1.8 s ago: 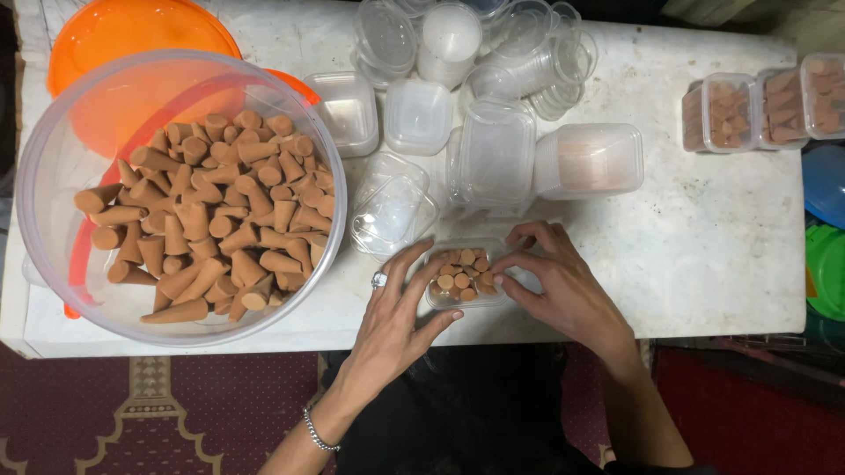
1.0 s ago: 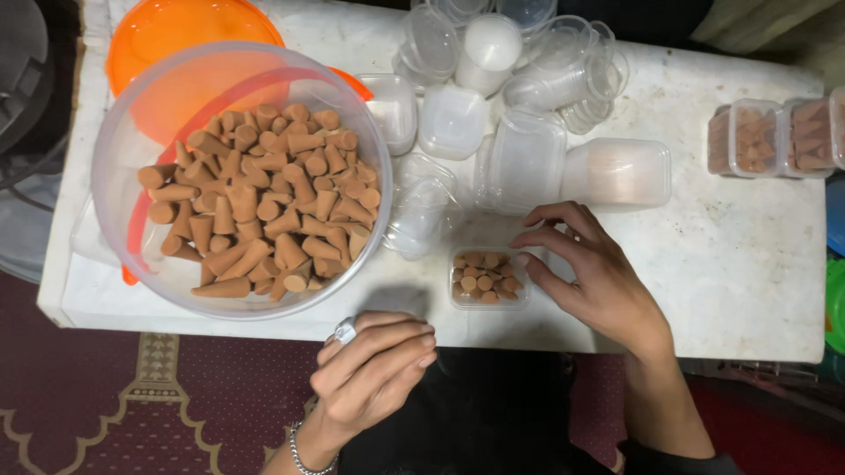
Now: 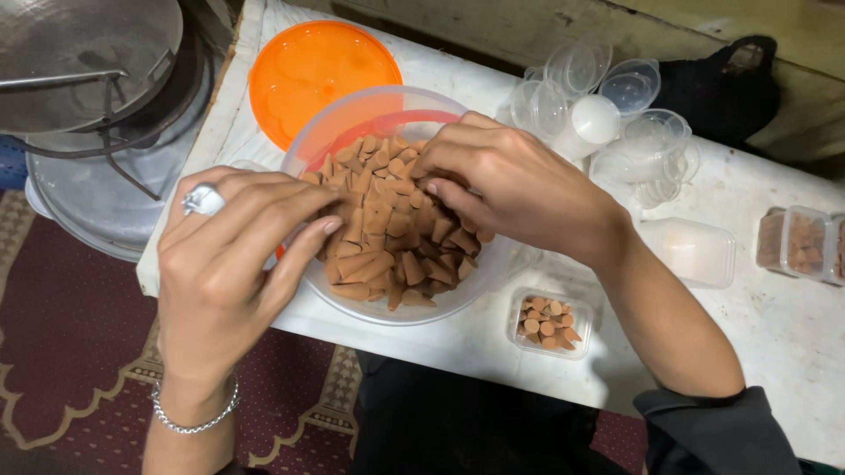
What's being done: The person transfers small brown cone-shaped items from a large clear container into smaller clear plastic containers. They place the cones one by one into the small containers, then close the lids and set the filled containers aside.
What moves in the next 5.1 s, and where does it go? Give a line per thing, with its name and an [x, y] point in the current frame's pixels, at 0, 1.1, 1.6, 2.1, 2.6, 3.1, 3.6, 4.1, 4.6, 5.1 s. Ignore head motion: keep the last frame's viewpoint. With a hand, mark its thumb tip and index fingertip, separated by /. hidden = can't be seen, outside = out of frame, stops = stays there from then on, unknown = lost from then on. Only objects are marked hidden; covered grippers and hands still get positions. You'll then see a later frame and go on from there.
small brown cone: hidden hidden [443, 179] [484, 201] [617, 329] [681, 360] [645, 365] [619, 368] [600, 371] [610, 370]
small brown cone: hidden hidden hidden [408, 233] [575, 333] [651, 357] [603, 354] [591, 350] [578, 345] [580, 344]
left hand: [337, 213]/[333, 194] [342, 210]/[337, 226] [370, 221]/[385, 192] [417, 236]/[395, 235] [553, 339]/[542, 343] [628, 365]/[621, 351] [578, 350]/[574, 328] [564, 334]/[570, 322] [574, 344]/[573, 335] [579, 355]/[580, 329]
right hand: [428, 185]/[412, 177] [412, 187]/[411, 191] [432, 184]/[424, 176] [470, 214]/[454, 197] [585, 350]/[584, 303] [659, 377]/[659, 343] [592, 362]/[585, 349] [585, 362]/[580, 353] [585, 377]/[572, 361] [593, 387]/[582, 360]

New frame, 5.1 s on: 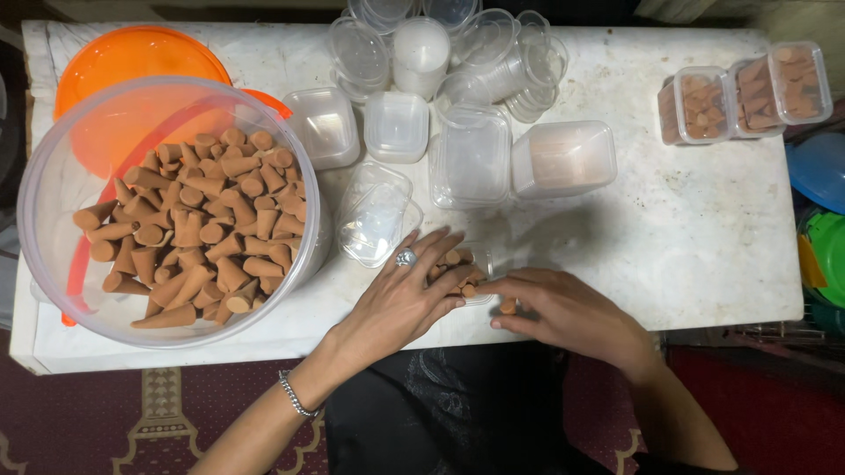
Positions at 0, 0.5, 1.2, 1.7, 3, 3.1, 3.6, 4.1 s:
small brown cone: [508, 305] [490, 260] [475, 260] hidden hidden hidden hidden hidden
right hand: [494, 328]/[481, 303] [488, 272]/[493, 262] [483, 264]/[484, 264] [497, 286]/[502, 291] [478, 274]/[474, 270] [477, 272]/[477, 269] [492, 273]/[484, 269] [484, 272]/[481, 268]

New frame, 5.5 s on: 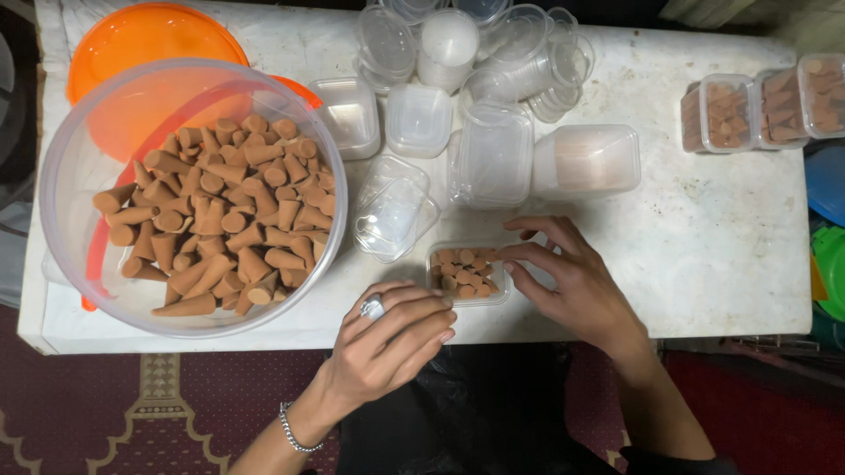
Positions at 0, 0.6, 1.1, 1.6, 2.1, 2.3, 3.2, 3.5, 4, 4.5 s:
small brown cone: hidden hidden hidden hidden hidden hidden [333, 314] [455, 331] [476, 285] [487, 274]
small brown cone: hidden hidden hidden hidden hidden hidden [466, 267] [495, 278] [500, 276] [507, 271]
left hand: [452, 329]/[450, 319] [222, 366]/[227, 366] [82, 292]/[100, 292] [67, 246]/[101, 250] [221, 269]/[212, 285] [219, 279]/[232, 295] [325, 332]/[336, 299] [451, 347]/[459, 321] [484, 293]/[485, 278] [491, 283]/[497, 268]
right hand: [511, 266]/[497, 255] [396, 249]/[390, 235] [260, 186]/[228, 184] [275, 186]/[252, 197] [292, 175]/[277, 193] [243, 194]/[242, 189] [480, 279]/[476, 265] [504, 286]/[501, 278] [503, 282]/[498, 280] [527, 271]/[512, 268]

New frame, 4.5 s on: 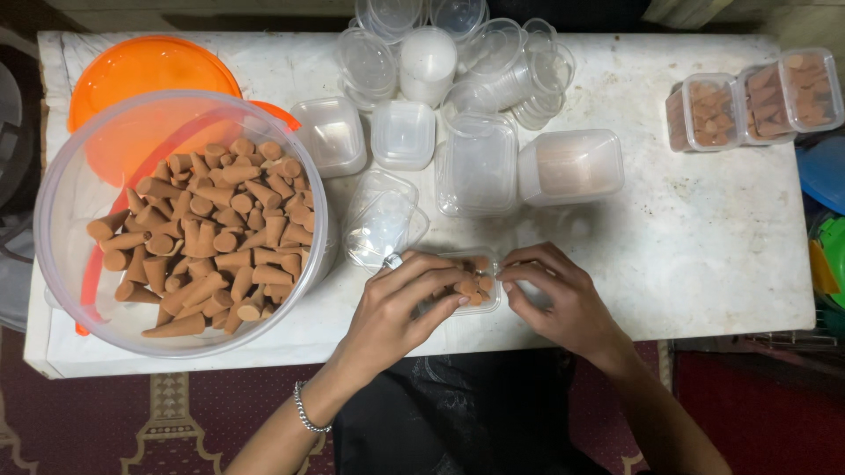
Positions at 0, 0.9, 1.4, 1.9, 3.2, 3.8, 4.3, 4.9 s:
small brown cone: [485, 281] [511, 265] [498, 289] [497, 291] [489, 296] [487, 285] stops
left hand: [470, 294]/[474, 279] [487, 309]/[486, 293] [482, 321]/[484, 307] [487, 324]/[492, 305] [483, 323]/[483, 311] [485, 323]/[487, 301] [476, 323]/[470, 270] [477, 316]/[466, 259]
right hand: [511, 279]/[495, 277] [512, 273]/[510, 250] [498, 295]/[495, 287] [497, 298]/[496, 296] [497, 302]/[491, 303] [494, 300]/[486, 293] [505, 286]/[494, 285] [491, 293]/[494, 299]

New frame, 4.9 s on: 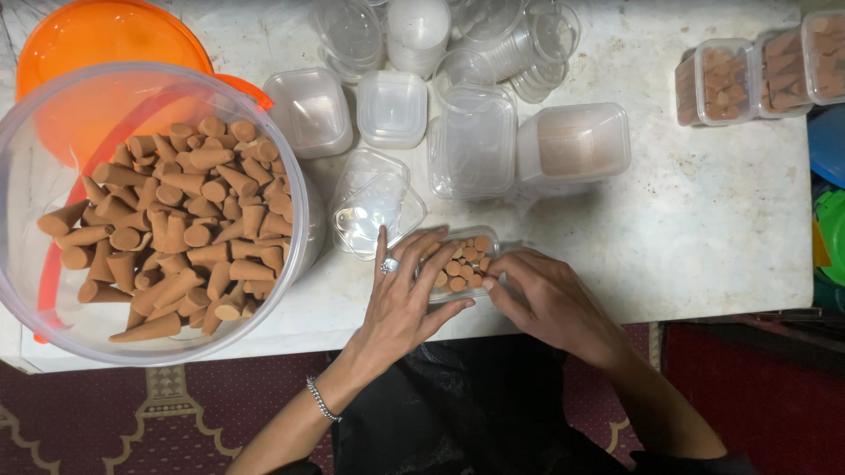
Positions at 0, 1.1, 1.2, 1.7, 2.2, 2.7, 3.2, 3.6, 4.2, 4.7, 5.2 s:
left hand: [474, 303]/[462, 244] [472, 300]/[466, 257] [475, 301]/[466, 258] [484, 310]/[480, 286] [487, 315]/[485, 292] [487, 315]/[481, 293] [484, 311]/[480, 286] [486, 306]/[480, 285] [484, 298]/[485, 274] [442, 289]/[418, 256] [429, 278]/[414, 247]
right hand: [488, 279]/[491, 285] [486, 283]/[494, 292] [487, 283]/[490, 289] [487, 286]/[508, 285] [490, 267]/[504, 257] [489, 264]/[503, 248] [519, 260]/[498, 259] [493, 285]/[493, 282] [489, 293]/[487, 292] [505, 269]/[507, 245] [489, 276]/[490, 235]

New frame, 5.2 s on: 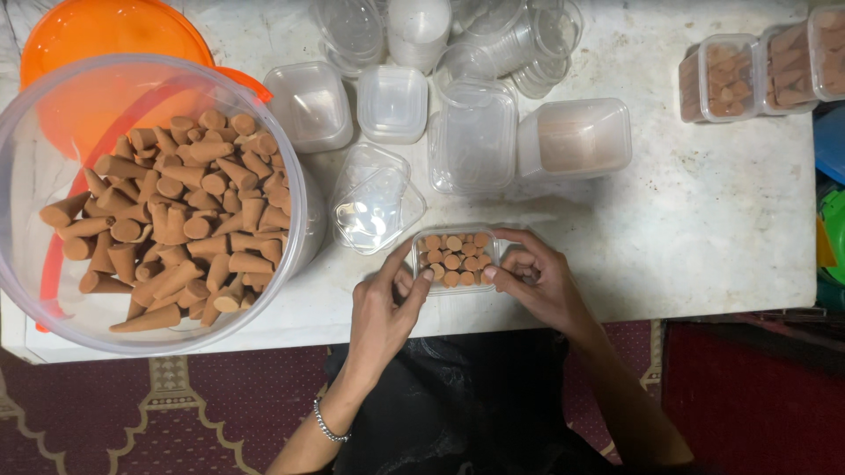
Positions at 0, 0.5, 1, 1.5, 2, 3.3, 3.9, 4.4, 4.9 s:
clear rectangular lid: [379, 210] [379, 210] [379, 210] [372, 210] [375, 223] [455, 262] [450, 260] [457, 260] [459, 261]
left hand: [428, 273]/[414, 242] [435, 276]/[414, 239] [395, 274]/[382, 248] [349, 288]/[313, 248] [349, 290]/[322, 253] [441, 301]/[416, 259] [449, 273]/[437, 225] stops
right hand: [489, 272]/[490, 230] [489, 272]/[490, 231] [502, 244]/[504, 225] [401, 215]/[414, 186] [416, 226]/[413, 198] [491, 278]/[491, 229] [448, 279]/[446, 229] [454, 296]/[465, 223] [457, 299]/[473, 222]

